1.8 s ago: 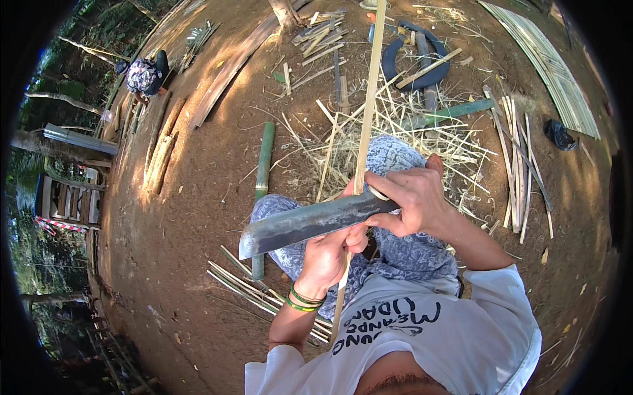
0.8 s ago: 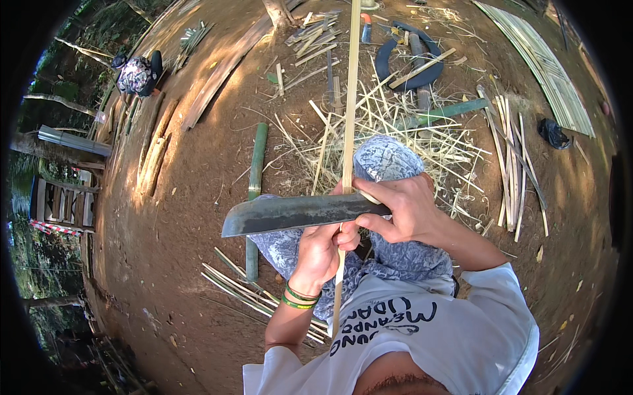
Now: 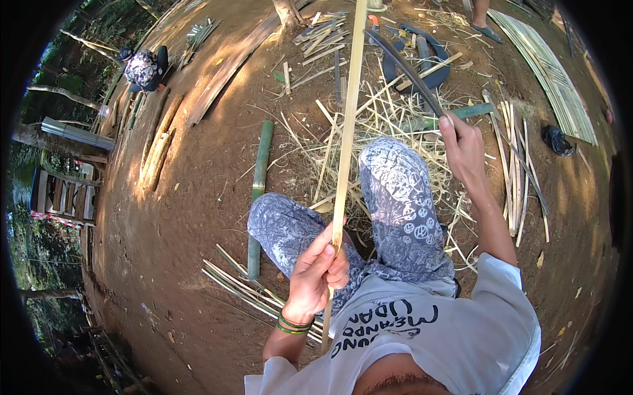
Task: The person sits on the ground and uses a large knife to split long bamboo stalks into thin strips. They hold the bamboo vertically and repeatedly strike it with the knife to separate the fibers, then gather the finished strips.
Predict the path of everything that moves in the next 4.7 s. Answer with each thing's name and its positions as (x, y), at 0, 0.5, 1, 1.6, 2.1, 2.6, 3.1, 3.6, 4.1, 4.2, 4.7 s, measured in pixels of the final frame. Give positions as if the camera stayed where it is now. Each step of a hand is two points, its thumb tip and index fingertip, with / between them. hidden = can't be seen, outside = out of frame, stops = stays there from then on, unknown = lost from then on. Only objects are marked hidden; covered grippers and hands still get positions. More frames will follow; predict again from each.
large machete knife: (413, 77) (321, 212) (361, 126) (321, 219) (322, 220) (361, 146) (331, 180) (323, 225) (397, 96) (388, 106) (327, 223)
long pale bamboo strip: (344, 173) (362, 167) (361, 179) (364, 172) (357, 172) (354, 181) (373, 171) (361, 172) (345, 183) (337, 180) (354, 179)
left hand: (330, 240)/(340, 212) (349, 221)/(362, 208) (345, 244)/(350, 216) (351, 224)/(364, 225) (346, 228)/(358, 228) (348, 231)/(357, 206) (355, 227)/(365, 207) (347, 229)/(354, 235) (333, 249)/(337, 219) (329, 240)/(336, 211) (341, 222)/(347, 198)
right hand: (423, 133)/(421, 121) (364, 225)/(364, 189) (392, 173)/(400, 146) (364, 230)/(368, 195) (365, 227)/(367, 192) (404, 180)/(403, 159) (375, 209)/(378, 178) (366, 232)/(370, 197) (422, 137)/(424, 132) (420, 148)/(421, 140) (369, 236)/(377, 206)

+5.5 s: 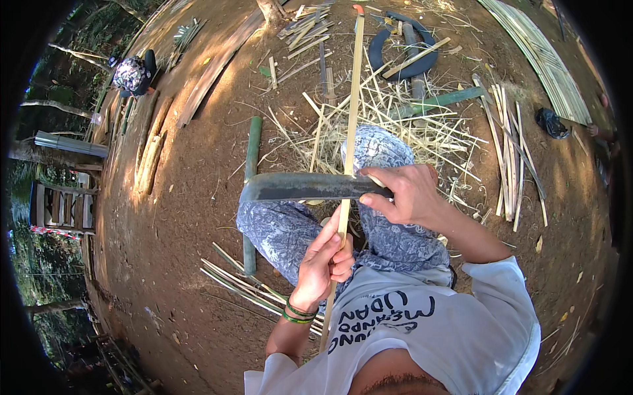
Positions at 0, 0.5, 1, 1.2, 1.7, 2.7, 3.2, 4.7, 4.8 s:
large machete knife: (318, 187) (319, 209) (401, 84) (347, 126) (364, 94) (400, 71) (414, 71) (417, 77) (416, 76)
long pale bamboo strip: (349, 170) (346, 169) (345, 178) (358, 176) (360, 182) hidden hidden hidden hidden
bundle of thin bamboo strips: (259, 295) (259, 295) (259, 295) (259, 295) (259, 295) (260, 296) (263, 295) (244, 304) (244, 304)
left hand: (336, 237)/(338, 206) (334, 234)/(341, 210) (330, 254)/(333, 225) (344, 242)/(345, 211) (334, 254)/(339, 230) (273, 292)/(263, 299) (281, 293)/(278, 295) (263, 287)/(263, 279) (263, 283)/(262, 277)
right hand: (364, 202)/(368, 177) (363, 216)/(367, 183) (417, 138)/(415, 141) (374, 184)/(377, 174) (382, 149)/(388, 154) (409, 101)/(423, 118) (422, 100)/(432, 116) stops

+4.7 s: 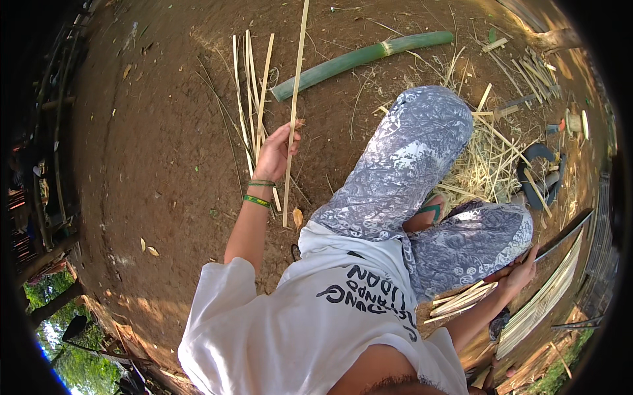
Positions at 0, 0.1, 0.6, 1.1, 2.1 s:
narrow pale bamboo strip: (295, 109) (300, 106) (333, 110) (382, 91) (382, 91)
left hand: (287, 128)/(296, 122) (295, 127)/(300, 121) (326, 132)/(326, 125) (335, 100)/(319, 84) (259, 144)/(246, 144)

